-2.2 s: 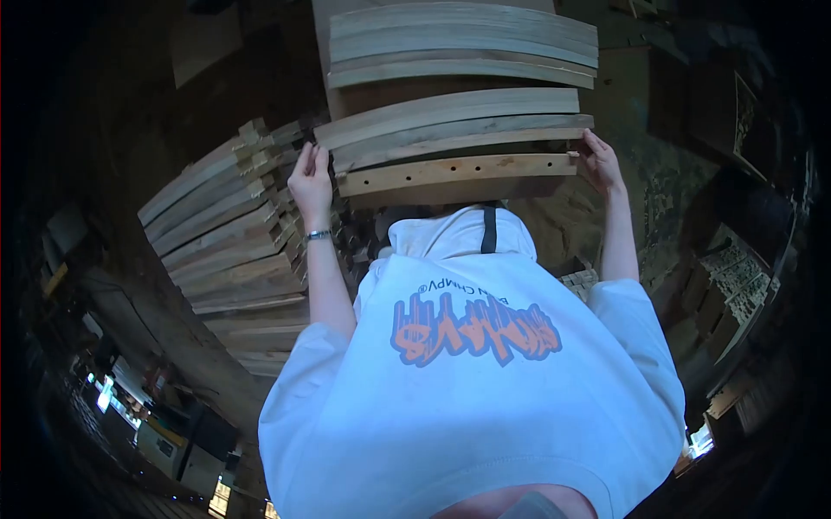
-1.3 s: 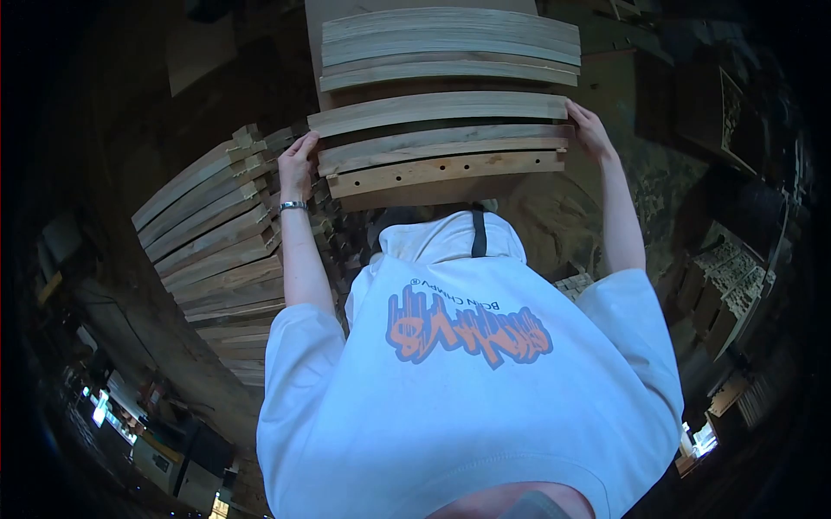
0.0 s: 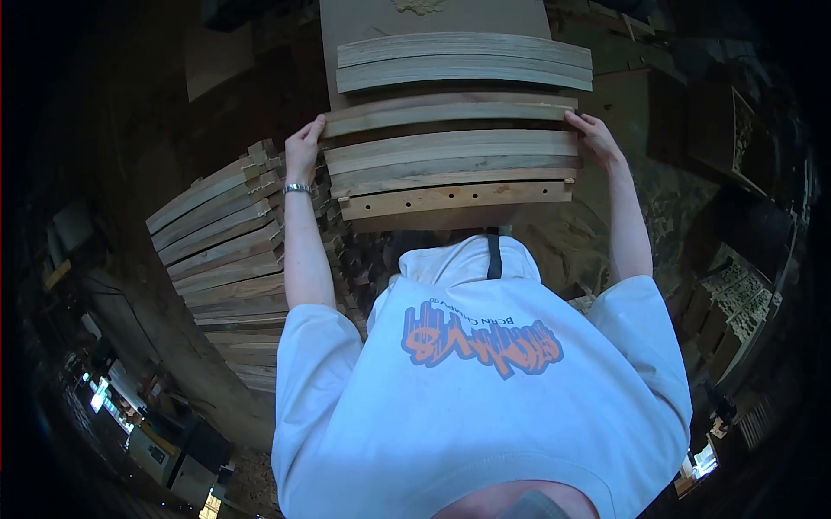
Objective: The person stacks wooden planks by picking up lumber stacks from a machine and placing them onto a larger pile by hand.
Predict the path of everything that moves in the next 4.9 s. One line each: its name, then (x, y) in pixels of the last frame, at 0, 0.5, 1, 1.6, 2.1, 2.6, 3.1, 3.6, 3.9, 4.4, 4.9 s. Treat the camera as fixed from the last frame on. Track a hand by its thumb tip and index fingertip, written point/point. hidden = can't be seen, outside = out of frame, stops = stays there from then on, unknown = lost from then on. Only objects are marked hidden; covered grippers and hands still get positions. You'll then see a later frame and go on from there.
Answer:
wooden sliding saw table: (448, 93) (448, 93) (448, 93) (448, 93) (448, 93) (448, 93) (448, 93) (442, 36) outside outside outside
bundle of curved tan planks: (451, 156) (451, 156) (451, 156) (451, 156) (451, 156) (451, 156) (451, 156) (451, 125) (441, 38) outside outside
bundle of curved pale planks: (457, 71) (463, 69) (454, 67) (451, 90) (450, 89) (446, 92) (449, 91) (447, 64) outside outside outside
left hand: (322, 118)/(325, 121) (322, 129)/(327, 125) (321, 84)/(324, 93) (315, 108)/(322, 106) (307, 77)/(315, 81) (313, 104)/(321, 105) (352, 96)/(338, 82) (457, 57)/(445, 36) outside outside outside
right hand: (566, 115)/(563, 115) (567, 128)/(562, 124) (566, 78)/(561, 86) (566, 103)/(560, 105) (578, 49)/(567, 52) (562, 81)/(557, 83) (495, 135)/(534, 103) (429, 152)/(450, 122) (417, 58)/(437, 32) unknown

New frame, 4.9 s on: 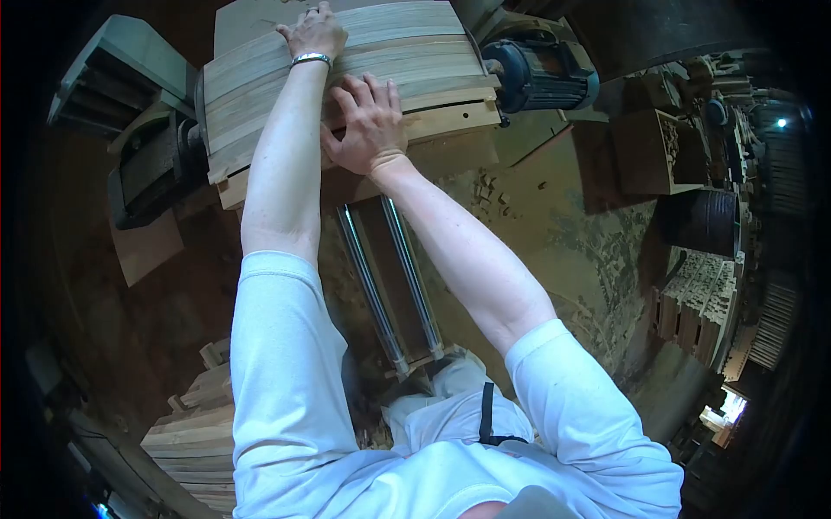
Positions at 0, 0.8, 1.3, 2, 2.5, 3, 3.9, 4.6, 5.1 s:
wooden sliding saw table: (331, 26) (345, 76) (388, 245) (377, 267) stops
bundle of curved tan planks: (351, 91) (384, 189) (453, 410) (453, 410) (453, 410) (455, 382) outside (480, 492) (477, 493)
bundle of curved pale planks: (335, 42) (353, 110) (411, 311) (414, 311) (461, 444) outside (570, 484) (521, 484) (500, 492)
left hand: (330, 32)/(318, 7) (356, 86)/(339, 74) (434, 307)/(425, 272) (410, 352)/(425, 279) (476, 457)/(447, 388) outside (581, 480)/(569, 474) (520, 485)/(527, 474) (490, 489)/(511, 485)
right hand: (317, 128)/(336, 88) (341, 228)/(374, 163) (467, 316)/(512, 288) (517, 282)/(530, 257) (586, 265)/(548, 255) (445, 372)/(429, 349) outside (483, 488)/(465, 499) (481, 491)/(464, 497)

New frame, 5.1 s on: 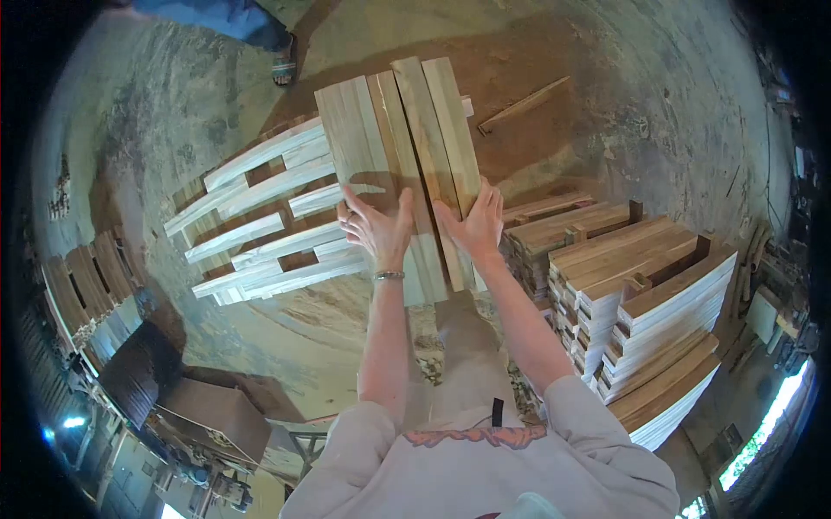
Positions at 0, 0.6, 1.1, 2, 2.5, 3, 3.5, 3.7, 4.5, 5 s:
bundle of curved tan planks: (441, 169) (456, 193) (456, 193) (456, 193) (456, 193) hidden hidden hidden hidden hidden
bundle of curved pale planks: (377, 182) (399, 213) (399, 213) (399, 213) (399, 213) hidden hidden hidden hidden hidden
bundle of curved tan planks: hidden hidden (641, 457) (643, 443) (636, 444) outside (485, 515) (480, 516) (488, 497) (488, 497)
bundle of curved pale planks: hidden hidden (657, 429) (668, 404) (666, 399) (644, 417) outside (497, 513) (476, 490) (476, 490)
left hand: (409, 195)/(339, 187) (365, 286)/(352, 255) (588, 432)/(606, 430) (623, 432)/(664, 410) (639, 431)/(679, 403) (653, 437)/(636, 436) outside outside (543, 481)/(543, 472) (542, 481)/(543, 474)
right hand: (437, 209)/(483, 179) (497, 348)/(526, 336) (582, 474)/(577, 479) (598, 440)/(605, 461) (616, 443)/(620, 459) outside (468, 506)/(480, 513) (470, 506)/(477, 515) (426, 502)/(424, 493) (429, 506)/(426, 497)

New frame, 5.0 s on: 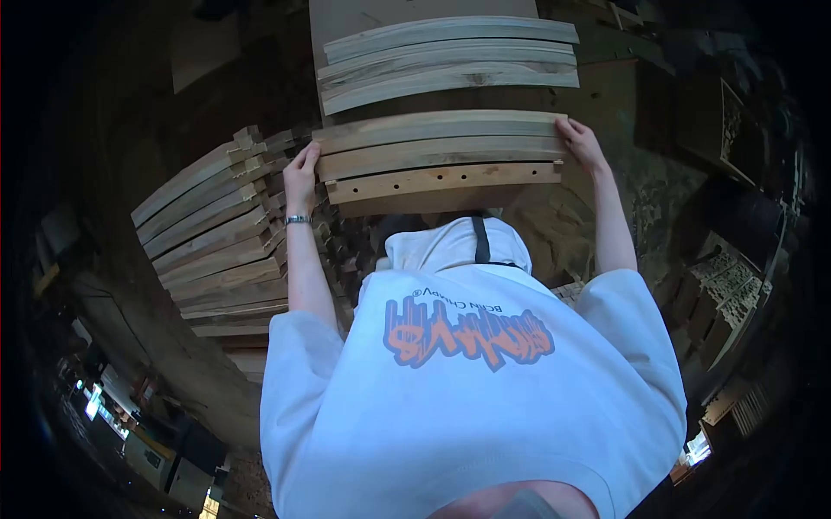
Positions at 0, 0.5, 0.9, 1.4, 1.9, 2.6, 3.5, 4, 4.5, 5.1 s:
wooden sliding saw table: (439, 97) (439, 97) (439, 97) (439, 97) (439, 97) (446, 46) outside outside outside outside
bundle of curved tan planks: (439, 138) (443, 138) (443, 138) (443, 138) (443, 138) (443, 137) (436, 25) outside outside outside
bundle of curved pale planks: (448, 54) (447, 56) (444, 61) (438, 66) (436, 84) (433, 73) outside outside outside outside
left hand: (316, 147)/(314, 141) (313, 109)/(315, 111) (306, 118)/(315, 114) (300, 81)/(307, 83) (299, 71)/(313, 81) (305, 81)/(311, 78) outside outside outside outside
right hand: (560, 118)/(553, 120) (562, 75)/(557, 79) (555, 107)/(549, 106) (552, 64)/(548, 70) (565, 49)/(554, 59) (551, 59)/(548, 66) (407, 42)/(429, 13) outside outside outside

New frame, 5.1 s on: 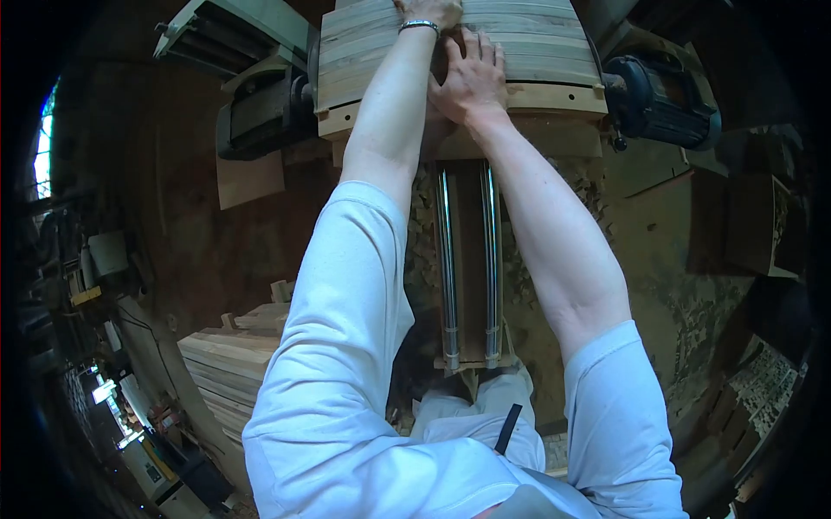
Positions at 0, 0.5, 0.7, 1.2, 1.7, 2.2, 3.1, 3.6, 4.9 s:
wooden sliding saw table: (454, 39) (455, 27) (464, 92) (477, 253) stops
bundle of curved tan planks: (461, 62) (464, 112) (471, 212) (470, 381) (469, 392) (469, 365) outside outside outside
bundle of curved pale planks: (452, 19) (453, 46) (462, 141) (469, 334) (463, 341) (429, 505) outside outside outside
left hand: outside (468, 30)/(451, 11) (482, 125)/(466, 92) (497, 336)/(498, 296) (462, 354)/(493, 273) (451, 494)/(455, 450) outside outside outside
right hand: (424, 70)/(452, 33) (425, 135)/(462, 84) (436, 241)/(474, 189) (567, 314)/(611, 302) (469, 418)/(476, 384) (497, 389)/(470, 362) outside (469, 518)/outside (368, 499)/(350, 495)

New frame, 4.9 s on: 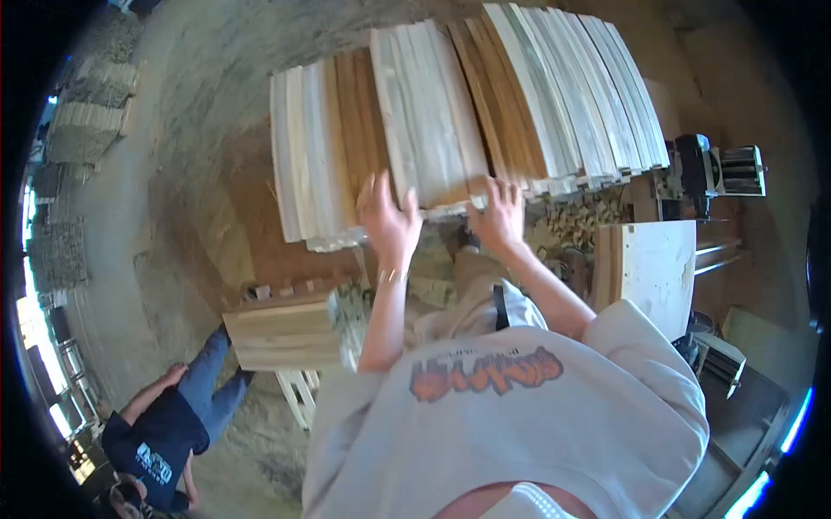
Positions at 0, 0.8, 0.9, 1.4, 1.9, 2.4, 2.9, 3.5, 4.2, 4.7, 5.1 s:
bundle of curved mixed-tone planks: (461, 110) (474, 99) (475, 103) (472, 129) (549, 221) (664, 320) (653, 322) (636, 302) (625, 296) (617, 296) (611, 296)
bundle of curved pale planks: (409, 110) (379, 95) (379, 96) (366, 164) (339, 175) (681, 206) (665, 299) (656, 300) (656, 300) (656, 300) (654, 293)
left hand: (407, 200)/(382, 183) (383, 148)/(339, 125) (405, 145)/(352, 113) (383, 221)/(329, 173) (347, 190)/(338, 173) (690, 296)/(683, 204) (664, 305)/(687, 318) (634, 217)/(623, 214) (635, 218)/(626, 213) (633, 212)/(630, 212) (659, 216)/(652, 212)
right hand: (472, 201)/(489, 177) (446, 205)/(467, 166) (471, 183)/(509, 156) (468, 215)/(513, 185) (538, 261)/(566, 221) (649, 329)/(674, 314) (642, 338)/(655, 343) (616, 376)/(609, 370) (630, 365)/(621, 363) (633, 366)/(621, 365) (646, 357)/(634, 357)

